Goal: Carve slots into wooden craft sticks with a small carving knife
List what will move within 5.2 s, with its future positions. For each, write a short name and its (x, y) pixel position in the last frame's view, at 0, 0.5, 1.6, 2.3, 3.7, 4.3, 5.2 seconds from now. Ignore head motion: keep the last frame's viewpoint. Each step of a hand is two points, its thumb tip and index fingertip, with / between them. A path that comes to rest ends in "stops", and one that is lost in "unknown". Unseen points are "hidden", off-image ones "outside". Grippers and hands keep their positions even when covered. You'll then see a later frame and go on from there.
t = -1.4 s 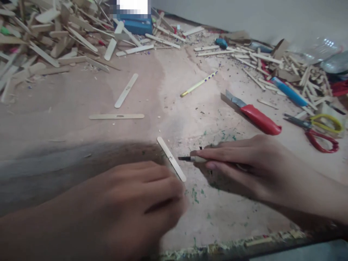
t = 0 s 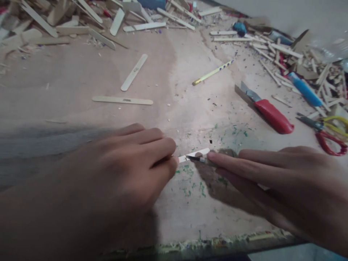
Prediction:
small carving knife: (209, 162) (207, 158) (211, 159) (209, 163) (211, 159) (210, 154) (207, 160)
left hand: (168, 161)/(161, 183) (150, 165)/(159, 189) (158, 161)/(158, 186) (160, 161)/(157, 186) (160, 166)/(162, 185) (164, 163)/(164, 181) (167, 159)/(160, 186)
right hand: (228, 178)/(201, 162) (219, 167)/(197, 160) (222, 164)/(203, 157) (220, 168)/(201, 162) (223, 164)/(205, 158) (228, 158)/(207, 152) (223, 174)/(203, 160)

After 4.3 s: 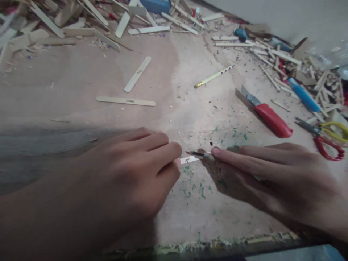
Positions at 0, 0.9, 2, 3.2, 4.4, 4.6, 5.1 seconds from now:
small carving knife: (210, 156) (207, 162) (210, 150) (201, 148) (202, 149) (202, 150) (204, 152)
wooden craft stick: (187, 159) (186, 159) (187, 159) (182, 150) stops
left hand: (165, 164)/(164, 182) (168, 161)/(160, 187) (158, 165)/(164, 185) (157, 140)/(160, 166) (158, 141)/(160, 165) (163, 149)/(158, 168) (160, 147)/(157, 180)
right hand: (228, 160)/(208, 154) (223, 176)/(203, 162) (213, 155)/(198, 150) (207, 158)/(190, 154) (201, 153)/(198, 164) (207, 156)/(189, 150) (199, 158)/(220, 181)

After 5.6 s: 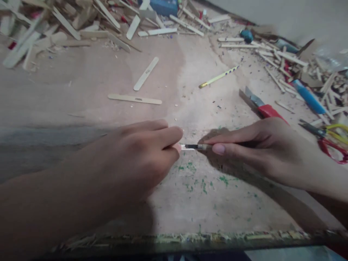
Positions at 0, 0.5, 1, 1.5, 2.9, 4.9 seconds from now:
small carving knife: (206, 147) (215, 148) (220, 165) (210, 170) (209, 165) (210, 166)
wooden craft stick: (184, 147) (190, 146) (189, 167) (190, 165) stops
left hand: (164, 147)/(161, 174) (166, 140)/(169, 154) (171, 147)/(168, 174) (161, 152)/(162, 178) (143, 164)/(157, 188) (145, 166)/(164, 181)
right hand: (203, 152)/(201, 164) (224, 152)/(206, 148) (236, 172)/(210, 163) (229, 182)/(205, 169) (207, 169)/(203, 180) (211, 170)/(212, 189)

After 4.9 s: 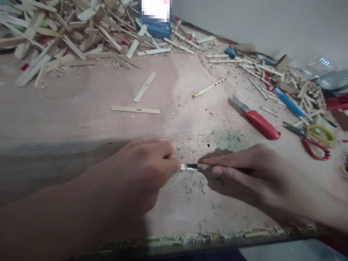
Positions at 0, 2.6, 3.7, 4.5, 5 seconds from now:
small carving knife: (205, 167) (209, 159) (209, 155) (205, 157) (206, 159)
wooden craft stick: (186, 167) (185, 161) (188, 156) stops
left hand: (145, 171)/(164, 185) (164, 160)/(169, 184) (175, 156)/(171, 173) (178, 150)/(166, 172) (175, 149)/(164, 175)
right hand: (206, 170)/(208, 189) (211, 159)/(207, 172) (219, 153)/(202, 160) (226, 157)/(203, 156) (234, 174)/(209, 155)

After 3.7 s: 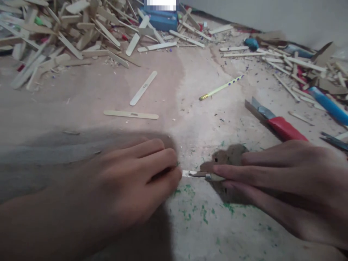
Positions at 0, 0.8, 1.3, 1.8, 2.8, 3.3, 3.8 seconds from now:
left hand: (171, 173)/(167, 191) (175, 168)/(158, 195) (171, 166)/(155, 198) (170, 168)/(163, 194) (173, 170)/(164, 193) (162, 164)/(162, 193) (171, 172)/(170, 190)
right hand: (228, 178)/(205, 181) (239, 182)/(207, 175) (248, 201)/(214, 177) unknown

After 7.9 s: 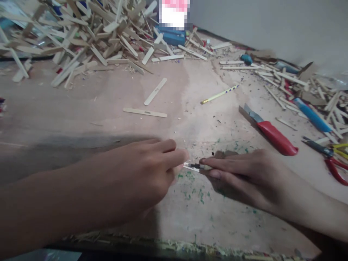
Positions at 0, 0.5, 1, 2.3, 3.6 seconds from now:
small carving knife: (206, 167) (206, 166) (205, 165) (200, 164) (203, 152)
wooden craft stick: (188, 167) (187, 165) (187, 166) (184, 161) (187, 158)
left hand: (158, 177)/(156, 190) (158, 178)/(160, 189) (165, 181)/(158, 190) (155, 171)/(160, 184) (173, 160)/(165, 173)
right hand: (209, 173)/(201, 180) (215, 172)/(198, 163) (208, 169)/(191, 166) (203, 170)/(192, 164) (208, 154)/(194, 150)

